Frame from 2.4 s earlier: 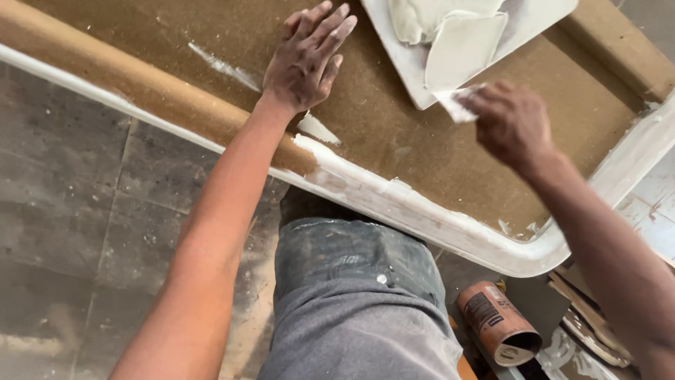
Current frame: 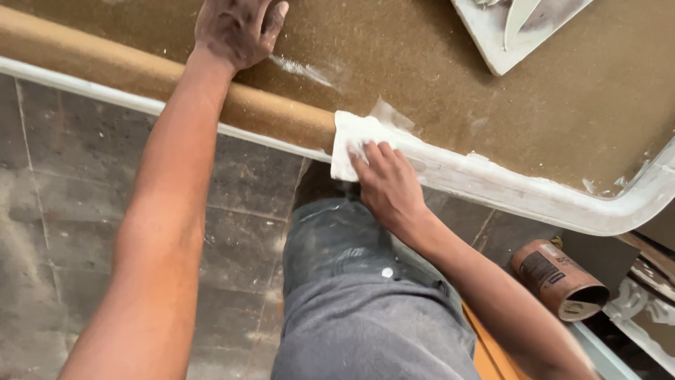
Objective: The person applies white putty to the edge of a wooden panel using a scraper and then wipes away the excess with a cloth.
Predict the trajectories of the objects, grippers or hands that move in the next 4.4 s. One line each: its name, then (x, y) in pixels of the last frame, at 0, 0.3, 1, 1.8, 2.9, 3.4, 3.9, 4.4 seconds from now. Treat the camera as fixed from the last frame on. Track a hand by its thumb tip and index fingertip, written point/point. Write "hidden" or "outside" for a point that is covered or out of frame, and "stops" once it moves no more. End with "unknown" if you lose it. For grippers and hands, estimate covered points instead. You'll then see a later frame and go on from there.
putty-smeared flat metal scraper: (353, 151) (378, 116) (388, 165) (431, 136) (335, 153) (382, 130) (369, 166) (350, 113)
right hand: (369, 178)/(351, 146) (403, 126)/(383, 110) (405, 196)/(386, 163) (452, 147)/(435, 134) (348, 169)/(335, 135) (410, 145)/(385, 126) (390, 179)/(370, 156) (372, 120)/(367, 115)

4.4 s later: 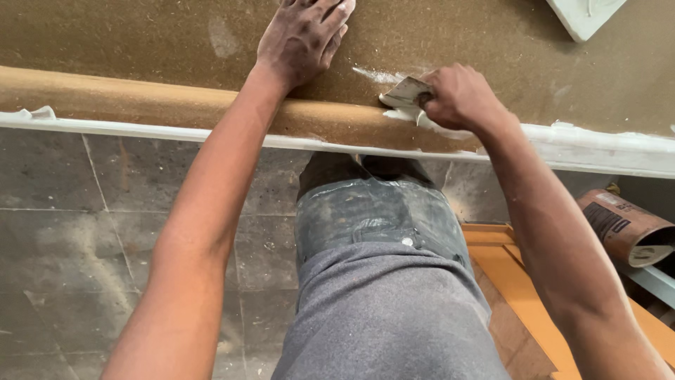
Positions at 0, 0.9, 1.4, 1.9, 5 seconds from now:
putty-smeared flat metal scraper: (407, 94) (374, 115) (410, 92) (408, 129) (336, 92)
left hand: (343, 27)/(344, 6) (333, 36)/(345, 7) (283, 19)/outside (284, 21)/(288, 0) outside
right hand: (432, 97)/(425, 93) (400, 132)/(378, 103) (443, 102)/(411, 88) (435, 147)/(403, 123) (365, 114)/(344, 86)

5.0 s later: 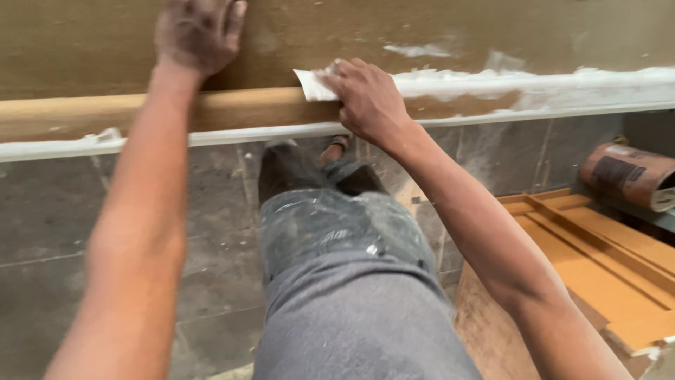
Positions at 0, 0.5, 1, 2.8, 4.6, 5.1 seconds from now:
putty-smeared flat metal scraper: (317, 85) (343, 77) (357, 117) (382, 91) (466, 130) (494, 110)
left hand: (232, 6)/outside (258, 4)/outside outside outside outside unknown
right hand: (350, 102)/(324, 78) (375, 82)/(343, 64) (382, 125)/(351, 106) (419, 91)/(391, 85) (485, 142)/(468, 124) (514, 126)/(503, 112)

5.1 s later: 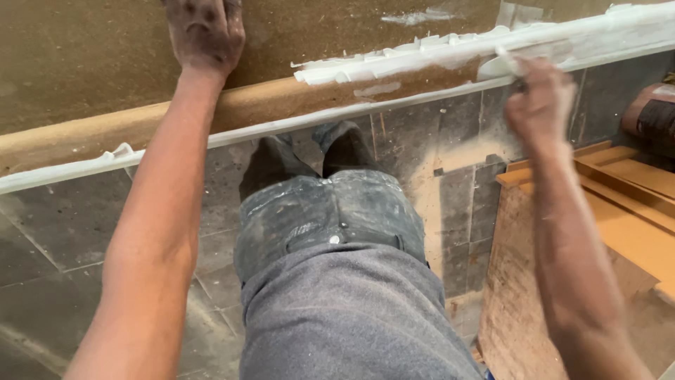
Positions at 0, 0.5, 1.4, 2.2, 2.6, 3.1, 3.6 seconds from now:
putty-smeared flat metal scraper: (510, 64) (500, 60) (514, 64) (561, 30) (505, 56) (535, 35) (441, 70)
right hand: (536, 79)/(521, 64) (501, 70)/(494, 49) (541, 65)/(512, 57) (596, 42)/(573, 34) (517, 64)/(501, 50) (546, 47)/(531, 32) (453, 70)/(439, 60)

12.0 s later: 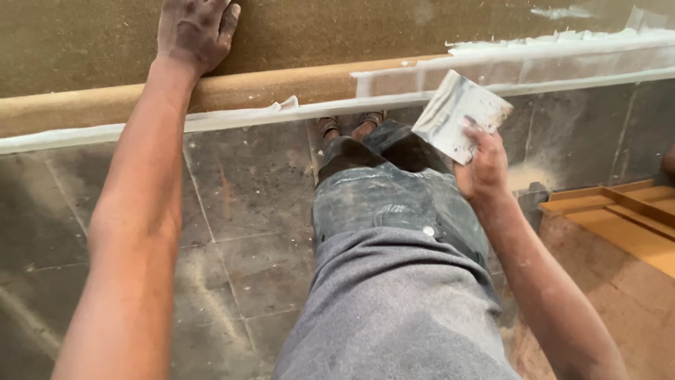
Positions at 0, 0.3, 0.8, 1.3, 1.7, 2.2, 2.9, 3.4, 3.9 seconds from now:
putty-smeared flat metal scraper: (462, 116) (463, 153) (567, 83) outside outside outside outside outside outside
left hand: (229, 12)/outside (252, 9)/outside outside outside outside outside outside outside outside
right hand: (463, 131)/(458, 112) (466, 165)/(465, 142) (570, 91)/(577, 64) outside outside outside outside outside (625, 64)/(641, 68)

